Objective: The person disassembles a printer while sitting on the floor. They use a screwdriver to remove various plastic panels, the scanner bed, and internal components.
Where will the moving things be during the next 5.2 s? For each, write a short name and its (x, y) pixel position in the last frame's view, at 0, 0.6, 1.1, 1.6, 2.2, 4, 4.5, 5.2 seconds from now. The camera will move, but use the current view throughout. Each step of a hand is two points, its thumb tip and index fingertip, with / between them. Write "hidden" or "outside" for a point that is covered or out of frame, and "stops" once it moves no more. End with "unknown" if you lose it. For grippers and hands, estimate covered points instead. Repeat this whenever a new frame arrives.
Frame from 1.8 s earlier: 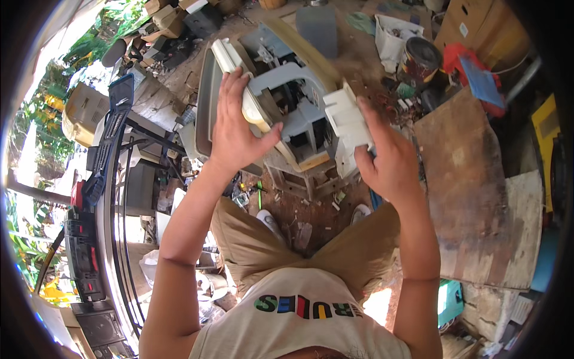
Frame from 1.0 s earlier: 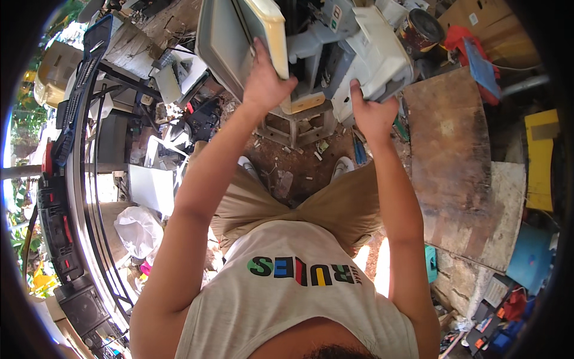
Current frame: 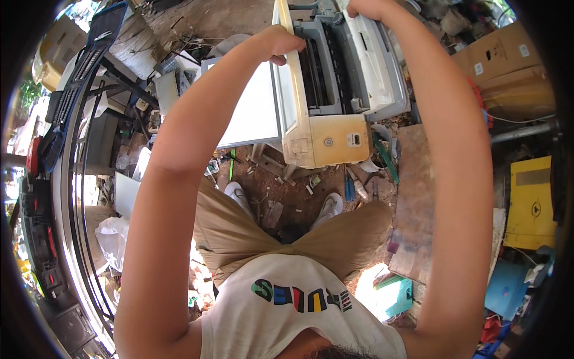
beige and gray printer-scanner: (325, 81) (331, 93) (289, 81) (303, 89) (324, 93) (334, 86) (332, 85) (328, 93)
yellowed plastic printer corner panel: (339, 139) (359, 126) (292, 113) (319, 112) (340, 109) (368, 111) (363, 114) (359, 113)
flat metal pry bar with green handle: hidden hidden (338, 128) (411, 155) (354, 152) (355, 178) (349, 156) (370, 188)
left hand: (303, 44)/(295, 47) (319, 37)/(302, 44) (285, 34)/(286, 33) (296, 38)/(291, 41) (320, 53)/(313, 37) (325, 138)/(307, 96) (324, 143)/(308, 102) (320, 144)/(306, 103)
right hand: (350, 10)/(369, 4) (367, 58)/(389, 32) (346, 142)/(353, 132) (405, 165)/(400, 165) (350, 180)/(340, 182) (353, 194)/(352, 193) (343, 186)/(335, 186) (358, 205)/(353, 204)

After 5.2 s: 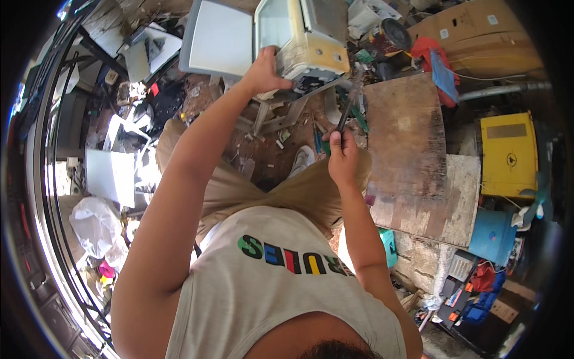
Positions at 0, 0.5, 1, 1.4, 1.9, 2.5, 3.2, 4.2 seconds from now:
beige and gray printer-scanner: (298, 38) (302, 26) (294, 20) (296, 25) (296, 27) (304, 29) (302, 36) (302, 40)
yellowed plastic printer corner panel: (327, 54) (325, 52) (324, 44) (323, 38) (327, 42) (376, 42) (387, 96) (365, 100)
flat metal pry bar with green handle: (344, 115) (304, 83) (296, 70) (312, 93) (316, 97) (386, 70) (436, 127) (414, 131)
left hand: (292, 83)/(276, 48) (293, 82)/(275, 48) (294, 85)/(280, 49) (293, 84)/(279, 49) (295, 84)/(281, 49) (294, 83)/(282, 48) (280, 84)/(272, 51) (273, 84)/(269, 50)
right hand: (334, 130)/(329, 134) (321, 82)/(329, 49) (323, 69)/(314, 33) (335, 70)/(317, 45) (342, 72)/(320, 53) (403, 49)/(386, 32) (412, 102)/(409, 96) (392, 109)/(386, 101)

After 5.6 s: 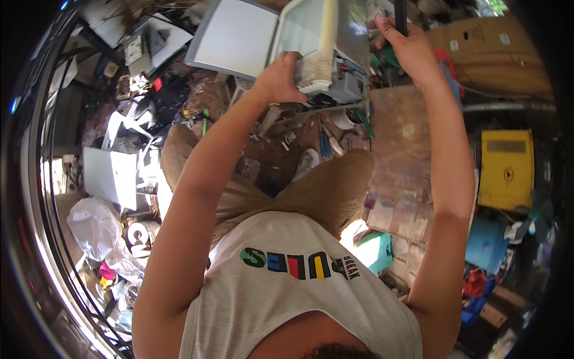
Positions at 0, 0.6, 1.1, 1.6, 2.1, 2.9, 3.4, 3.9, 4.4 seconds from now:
beige and gray printer-scanner: (323, 47) (327, 52) (336, 40) (340, 43) (335, 47) (334, 56) (325, 56) (329, 47) (334, 50)
flat metal pry bar with green handle: (400, 16) (413, 20) (421, 23) (417, 30) (379, 134) (339, 208) (332, 215) hidden hidden
left hand: (304, 94)/(298, 56) (307, 97)/(303, 59) (307, 101)/(303, 62) (305, 99)/(303, 60) (300, 98)/(299, 60) (291, 98)/(293, 59) (289, 97)/(288, 57) (293, 97)/(292, 58) (244, 34)/(212, 8)
right hand: (374, 19)/(374, 33) (337, 36)/(362, 42) (404, 47)/(397, 48) (400, 46)/(393, 50) (399, 37)/(391, 44) (333, 207)/(332, 212) (339, 206)/(343, 212) (392, 36)/(402, 35) (384, 37)/(393, 44)

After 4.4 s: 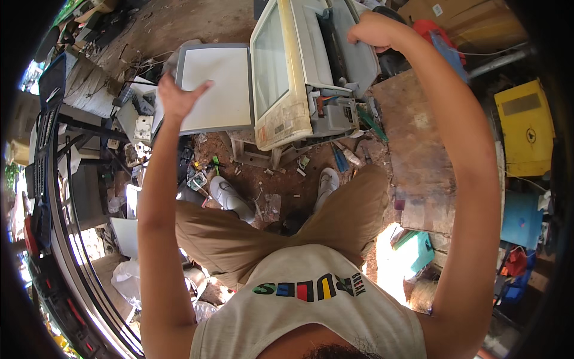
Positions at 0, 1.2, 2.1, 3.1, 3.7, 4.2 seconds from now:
beige and gray printer-scanner: (303, 74) (247, 88) (253, 90) (262, 86) (268, 89) (272, 82)
left hand: (210, 89)/(170, 73) (309, 168)/(299, 164) (307, 173)/(311, 170) (232, 28)/(211, 23) (230, 16)/(216, 4) (240, 37)/(229, 26)
right hand: (350, 38)/(363, 41) (282, 4)/outside outside (349, 55)/(364, 28) (348, 96)/(362, 79) (345, 84)/(356, 70)

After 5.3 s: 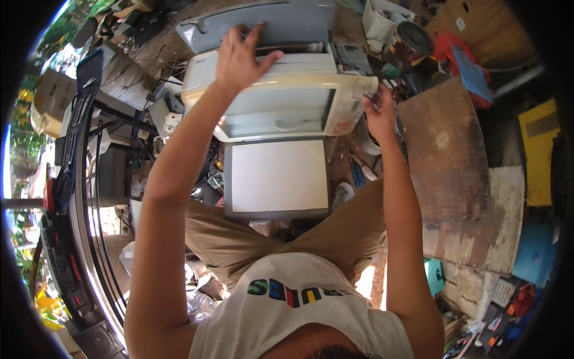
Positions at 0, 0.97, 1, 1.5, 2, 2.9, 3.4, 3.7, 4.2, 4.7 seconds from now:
beige and gray printer-scanner: (276, 85) (273, 68) (272, 71) (260, 80) (277, 97) (282, 87) (279, 91) (273, 89) (260, 93) (269, 85)
blue-handled screwdriver: hidden hidden hidden (49, 136) (409, 105) (380, 121) (369, 89) (368, 52) (341, 60) (366, 56)
left hand: (277, 52)/(260, 19) (309, 73)/(285, 63) (308, 74)/(284, 66) (295, 72)/(268, 74) (266, 58)/(257, 59) (268, 42)/(261, 49) (266, 47)/(246, 51) (270, 45)/(243, 52) (260, 41)/(242, 32) (251, 30)/(236, 15)
right hand: (363, 96)/(375, 81) (69, 171)/(66, 153) (71, 175)/(70, 157) (66, 133)/(70, 128) (405, 125)/(400, 108) (368, 130)/(367, 116) (375, 99)/(378, 92) (372, 68)/(379, 62) (345, 71)/(353, 61) (365, 67)/(374, 59)

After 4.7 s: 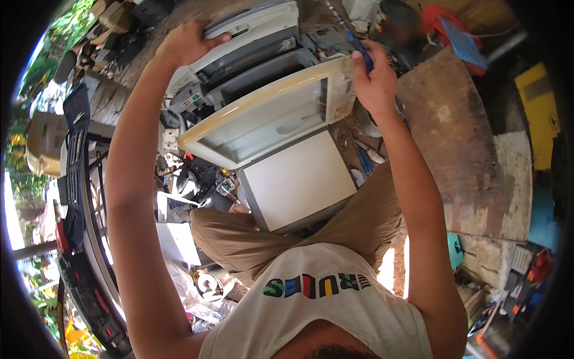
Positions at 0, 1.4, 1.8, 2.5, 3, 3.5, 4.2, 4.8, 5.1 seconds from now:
blue-handled screwdriver: (353, 41) (324, 44) (324, 42) (342, 48) (329, 49) (329, 47) (329, 45) (329, 44) (334, 46)
left hand: (230, 37)/(212, 24) (230, 36)/(208, 28) (230, 37)/(209, 28) (228, 39)/(207, 31) stops
right hand: (355, 53)/(362, 43) (331, 54)/(336, 55) (332, 50)/(331, 50) (332, 43)/(338, 38) (329, 51)/(334, 39) (331, 53)/(335, 38) (331, 51)/(334, 31) (328, 51)/(335, 30) (332, 51)/(341, 31)

